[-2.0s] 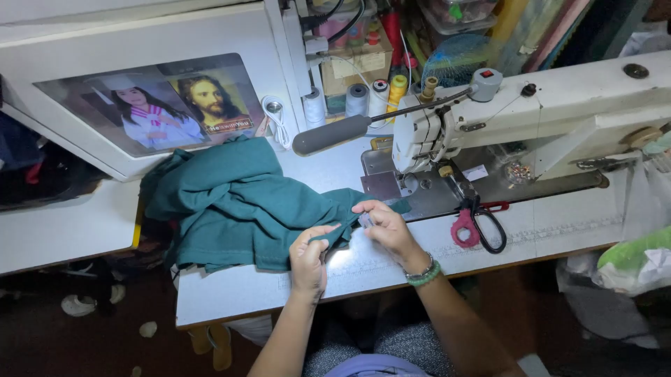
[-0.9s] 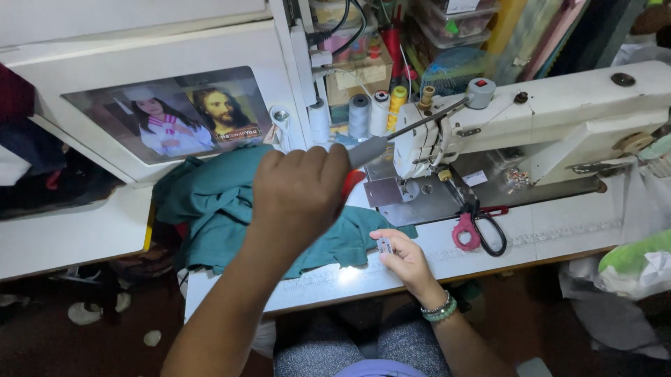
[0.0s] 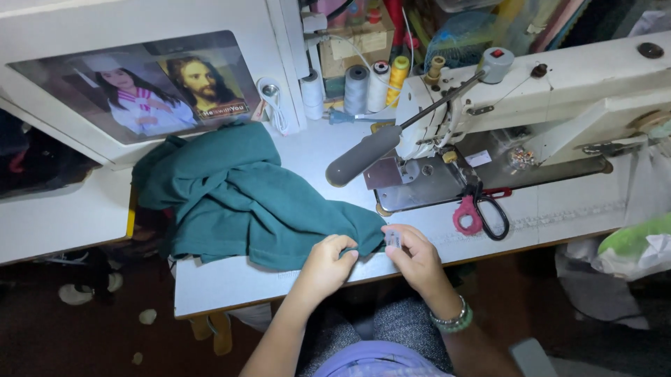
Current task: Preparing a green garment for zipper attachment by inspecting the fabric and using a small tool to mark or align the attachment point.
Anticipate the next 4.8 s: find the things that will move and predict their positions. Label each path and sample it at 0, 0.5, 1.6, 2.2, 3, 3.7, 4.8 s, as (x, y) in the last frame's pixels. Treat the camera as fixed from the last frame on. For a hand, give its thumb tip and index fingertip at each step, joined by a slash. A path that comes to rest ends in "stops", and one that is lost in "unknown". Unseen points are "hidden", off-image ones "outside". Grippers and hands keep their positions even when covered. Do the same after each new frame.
small razor blade: (393, 240) (368, 241) (352, 263) (352, 263) (377, 271) (400, 242) (367, 253)
left hand: (354, 251)/(358, 250) (343, 253)/(347, 254) (329, 272)/(334, 276) (320, 278)/(327, 279) (330, 276)/(336, 283) (361, 250)/(361, 246) (355, 257)/(359, 257)
right hand: (387, 246)/(384, 245) (368, 246)/(377, 258) (350, 271)/(367, 277) (350, 272)/(369, 276) (373, 278)/(358, 261) (393, 244)/(398, 256) (367, 256)/(376, 266)

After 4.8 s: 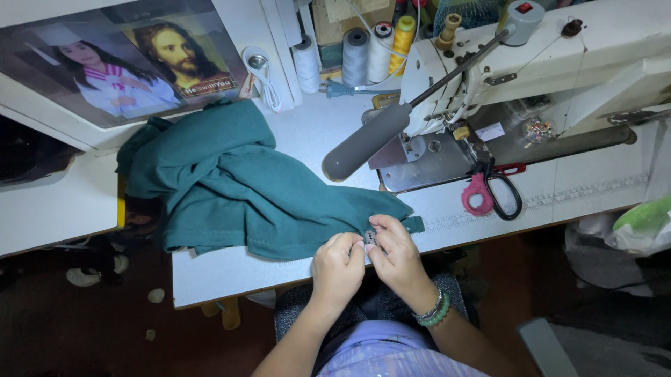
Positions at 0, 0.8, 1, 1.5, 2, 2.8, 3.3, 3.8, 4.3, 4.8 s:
green garment: (241, 186) (243, 186) (241, 187) (248, 188) (245, 186) (252, 168) (247, 189) stops
small razor blade: (369, 239) (368, 242) (390, 232) (401, 194) (428, 173) (401, 182) (397, 199) (393, 254) (385, 276) (413, 192)
left hand: (357, 244)/(361, 243) (355, 245)/(360, 244) (350, 248)/(358, 243) (270, 258)/(268, 257) (273, 234)/(278, 236) (230, 206)/(226, 197) (196, 271)/(198, 266) (380, 268)/(365, 274) (381, 280)/(371, 288) (394, 212)/(373, 211)
right hand: (370, 243)/(379, 252) (368, 247)/(379, 255) (387, 241)/(381, 243) (399, 204)/(409, 220) (424, 175)/(436, 194) (398, 191)/(412, 199) (396, 208)/(416, 213) (388, 267)/(401, 270) (390, 279)/(393, 278) (418, 195)/(416, 197)

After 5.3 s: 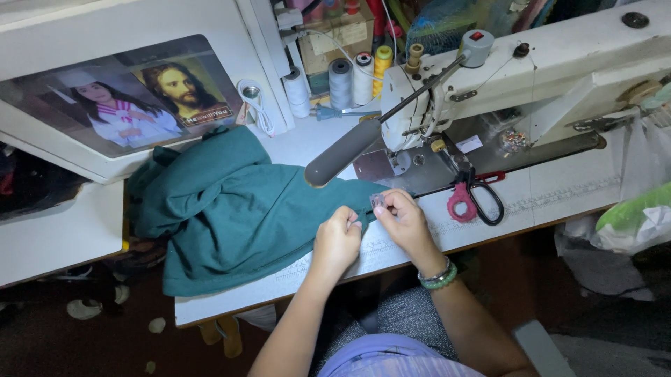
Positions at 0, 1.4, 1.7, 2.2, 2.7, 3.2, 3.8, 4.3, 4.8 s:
small razor blade: (377, 202) (361, 214) (360, 213) (366, 214) (392, 230) (399, 230) (372, 236) (369, 238) (369, 245)
left hand: (358, 225)/(356, 223) (342, 227)/(348, 223) (337, 231)/(344, 226) (332, 234)/(340, 231) (344, 262)/(345, 256) (356, 233)/(360, 230) (353, 243)/(358, 245) (354, 245)/(359, 247) (351, 248)/(358, 249)
right hand: (376, 207)/(381, 211) (360, 219)/(369, 227) (360, 221)/(370, 227) (363, 225)/(371, 227) (389, 238)/(378, 232) (391, 236)/(399, 246) (375, 241)/(383, 248) (370, 242)/(381, 251) (371, 251)/(383, 257)

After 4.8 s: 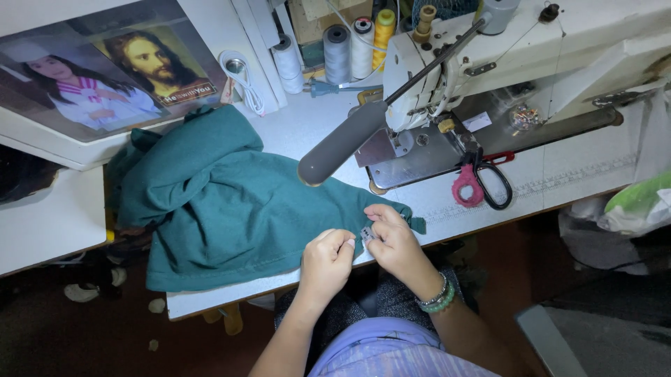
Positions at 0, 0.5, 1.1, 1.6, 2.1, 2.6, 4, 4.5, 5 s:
small razor blade: (367, 235) (375, 224) (361, 238) (368, 236) (374, 235) (383, 230) (376, 227) (376, 225) (369, 233)
left hand: (347, 239)/(355, 240) (348, 239)/(350, 232) (349, 229)/(350, 237) (363, 235)/(367, 241) (364, 239)/(370, 241) (349, 235)/(348, 236) (358, 232)/(359, 233) (358, 235)/(356, 240) (357, 238)/(356, 243)
right hand: (369, 241)/(382, 248) (371, 234)/(387, 238) (366, 251)/(361, 228) (373, 233)/(370, 233) (383, 231)/(376, 226) (381, 230)/(382, 234) (382, 229)/(381, 230) (375, 230)/(387, 241) (370, 236)/(376, 245)

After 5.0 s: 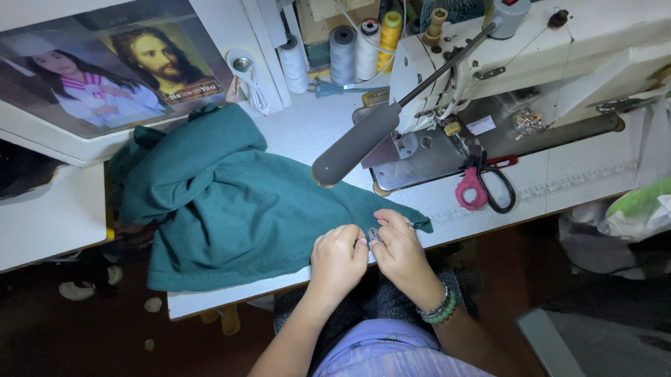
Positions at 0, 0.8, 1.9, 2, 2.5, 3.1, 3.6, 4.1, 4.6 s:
small razor blade: (373, 236) (367, 237) (363, 249) (370, 241) (369, 233) (355, 247) (353, 250) (349, 257) (366, 241)
left hand: (361, 240)/(360, 245) (349, 250)/(348, 257) (318, 262)/(321, 269) (323, 265)/(322, 271) (354, 248)/(349, 253) (345, 255)/(342, 262) (331, 265)/(328, 272) (318, 265)/(320, 271) (344, 256)/(333, 258)
right hand: (374, 238)/(379, 247) (368, 244)/(378, 251) (366, 255)/(381, 261) (370, 250)/(382, 256) (365, 239)/(365, 244) (355, 249)/(362, 256) (355, 255)/(356, 255) (352, 259)/(362, 267) (363, 248)/(360, 251)

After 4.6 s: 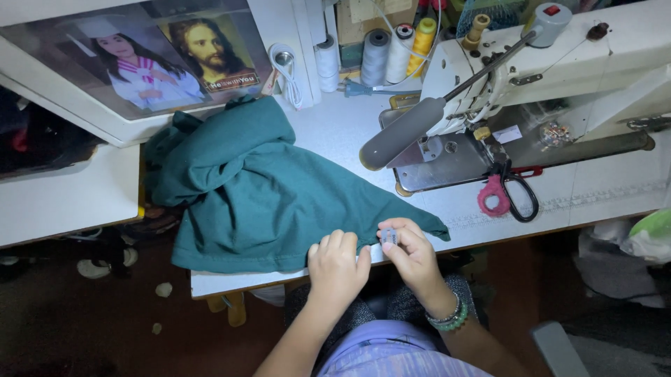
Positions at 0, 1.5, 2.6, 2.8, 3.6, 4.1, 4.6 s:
small razor blade: (388, 237) (357, 249) (360, 248) (354, 254) (347, 255) (358, 245) (395, 190)
left hand: (365, 250)/(354, 251) (336, 258)/(340, 262) (345, 256)/(341, 258) (340, 259)/(338, 260) (326, 264)/(329, 266) (327, 263)/(328, 263) (370, 215)/(363, 214)
right hand: (385, 243)/(381, 246) (357, 255)/(371, 264) (359, 253)/(366, 264) (353, 258)/(362, 267) (347, 261)/(360, 270) (358, 253)/(358, 257) (389, 199)/(392, 208)

